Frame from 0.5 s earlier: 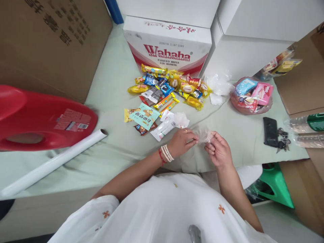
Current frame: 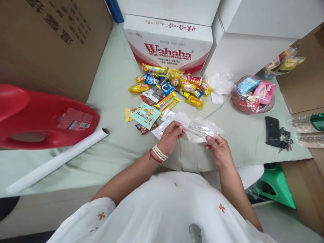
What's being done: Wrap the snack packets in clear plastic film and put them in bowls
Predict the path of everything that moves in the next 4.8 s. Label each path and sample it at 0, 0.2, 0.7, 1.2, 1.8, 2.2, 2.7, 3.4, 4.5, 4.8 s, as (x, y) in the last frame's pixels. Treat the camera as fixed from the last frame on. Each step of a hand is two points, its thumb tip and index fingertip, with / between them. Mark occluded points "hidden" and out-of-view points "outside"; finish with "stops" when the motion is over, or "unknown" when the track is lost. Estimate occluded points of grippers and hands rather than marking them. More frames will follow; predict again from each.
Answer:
clear plastic film sheet: (200, 130) (195, 129) (200, 125) (191, 138) (184, 137) (180, 140) (182, 138) (183, 146) (185, 145) (193, 147)
left hand: (186, 127)/(181, 129) (178, 127)/(173, 128) (173, 127)/(167, 126) (160, 140)/(160, 135) (179, 128)/(176, 135) (174, 126)/(172, 134) (189, 159)/(184, 149) (146, 155)/(146, 145) (157, 138)/(151, 134) (173, 147)/(179, 148)
right hand: (206, 136)/(206, 138) (208, 134)/(206, 137) (212, 131)/(212, 132) (206, 131)/(207, 131) (194, 139)/(195, 139) (189, 142)/(187, 143) (189, 140)/(190, 142) (204, 149)/(205, 151) (208, 135)/(208, 136) (212, 149)/(213, 152)

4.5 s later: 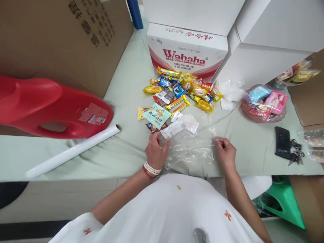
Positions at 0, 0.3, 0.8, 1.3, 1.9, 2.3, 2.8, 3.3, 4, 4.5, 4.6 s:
clear plastic film sheet: (192, 147) (199, 149) (195, 153) (199, 153) (205, 152) (204, 151) (206, 142) (210, 141) (206, 145) stops
yellow snack packet: (205, 106) (205, 106) (205, 106) (204, 106) (194, 144) (198, 144) (198, 144) (201, 142) (197, 145) stops
left hand: (167, 138)/(162, 134) (181, 148)/(187, 150) (188, 156)/(190, 143) (187, 152)/(187, 137) (183, 148)/(186, 135) (174, 165)/(180, 159) (182, 130)/(181, 127) (190, 142)/(197, 141) (191, 142)/(191, 140) (182, 143)/(182, 138) (183, 142)/(181, 143)
right hand: (217, 139)/(216, 141) (220, 154)/(220, 158) (187, 122)/(189, 115) (207, 111)/(206, 104) (204, 150)/(196, 141) (209, 173)/(206, 169) (222, 137)/(218, 137) (205, 129)/(200, 129) (202, 150)/(192, 145) (202, 155)/(193, 150) (203, 155)/(194, 150)

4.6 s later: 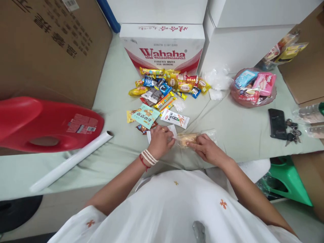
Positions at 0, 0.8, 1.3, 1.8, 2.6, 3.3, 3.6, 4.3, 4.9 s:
clear plastic film sheet: (192, 139) (197, 140) (197, 140) (198, 133) hidden (237, 75) (237, 75) (241, 79) (240, 82)
yellow snack packet: (188, 140) (193, 139) (194, 139) (197, 132) hidden (235, 77) (235, 77) (239, 79) (239, 82)
clear plastic film sheet: (216, 95) (216, 95) (216, 95) (216, 95) (216, 95) (217, 94) (184, 130) (173, 150) (173, 153)
left hand: (175, 139)/(173, 139) (189, 137)/(185, 128) (189, 138)/(187, 132) (195, 138)/(193, 134) (159, 147)/(160, 144) (149, 150)/(152, 150) (172, 145)/(172, 133) (170, 149)/(176, 147) (170, 150)/(177, 148)
right hand: (195, 148)/(186, 145) (207, 133)/(200, 124) (211, 141)/(211, 133) (204, 140)/(201, 138) unknown

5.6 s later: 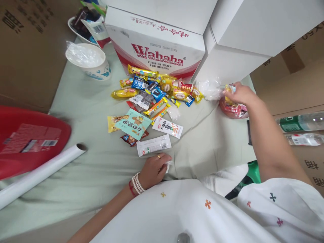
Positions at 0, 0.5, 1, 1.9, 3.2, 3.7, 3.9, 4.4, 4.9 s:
clear plastic film sheet: (168, 166) (169, 165) (167, 164) (181, 150) (175, 150) (171, 153) (174, 156) (182, 154) (180, 156)
left hand: (164, 164)/(172, 161) (164, 164)/(172, 160) (165, 161)/(168, 156) (179, 157)/(178, 153) (162, 145)/(159, 149) (163, 146)/(158, 148) (165, 151)/(164, 148) (165, 154)/(158, 152) (170, 143)/(164, 146)
right hand: (223, 93)/(231, 89) (238, 94)/(238, 94) (226, 99)/(232, 97) (185, 148)/(186, 152) (191, 154)/(190, 156) (181, 156)/(176, 156) (181, 158)/(177, 158) (204, 153)/(201, 150) (187, 142)/(186, 142)

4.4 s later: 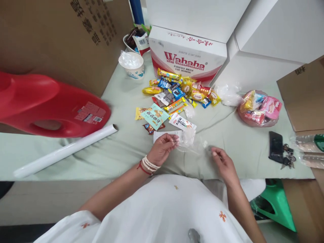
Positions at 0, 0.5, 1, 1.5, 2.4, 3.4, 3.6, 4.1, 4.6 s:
clear plastic film sheet: (192, 143) (189, 144) (192, 158) (188, 155) (197, 152) (190, 154) (192, 154) (195, 149) (195, 146)
yellow snack packet: (197, 96) (197, 96) (197, 96) (197, 96) (196, 95) (190, 152) stops
left hand: (177, 144)/(171, 142) (182, 135)/(176, 137) (174, 147)/(174, 149) (186, 136)/(183, 136) (176, 153)/(184, 149) (163, 168)/(168, 161) (165, 164)/(167, 165) (172, 166)/(178, 161) (173, 138)/(171, 140)
right hand: (213, 152)/(211, 150) (198, 137)/(197, 138) (207, 153)/(210, 142) (197, 138)/(198, 134) (202, 94)/(205, 83) (200, 175)/(197, 171) (208, 173)/(204, 171) (212, 153)/(209, 155) (209, 136)/(209, 132)

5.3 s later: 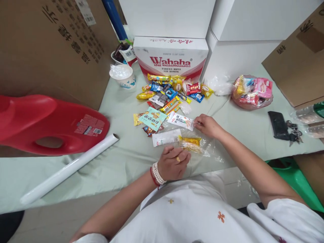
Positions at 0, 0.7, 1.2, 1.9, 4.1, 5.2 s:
clear plastic film sheet: (197, 140) (188, 143) (185, 143) (196, 142) (251, 82) hidden
yellow snack packet: (190, 142) (188, 143) (188, 143) (195, 141) (251, 82) hidden
white paper bowl: (124, 77) (124, 77) (124, 77) (124, 77) (160, 97) (192, 139)
bunch of crumpled plastic film: (120, 71) (120, 71) (120, 71) (120, 71) (159, 93) (229, 71)
left hand: (184, 162)/(191, 157) (163, 133)/(166, 127) (175, 146)/(172, 149) (190, 143)/(185, 140) (156, 113)/(157, 109) (183, 152)/(189, 150)
right hand: (196, 125)/(193, 126) (193, 154)/(184, 151) (194, 154)/(186, 153) (203, 144)/(199, 142) (260, 144)/(262, 134) (226, 74)/(231, 72)

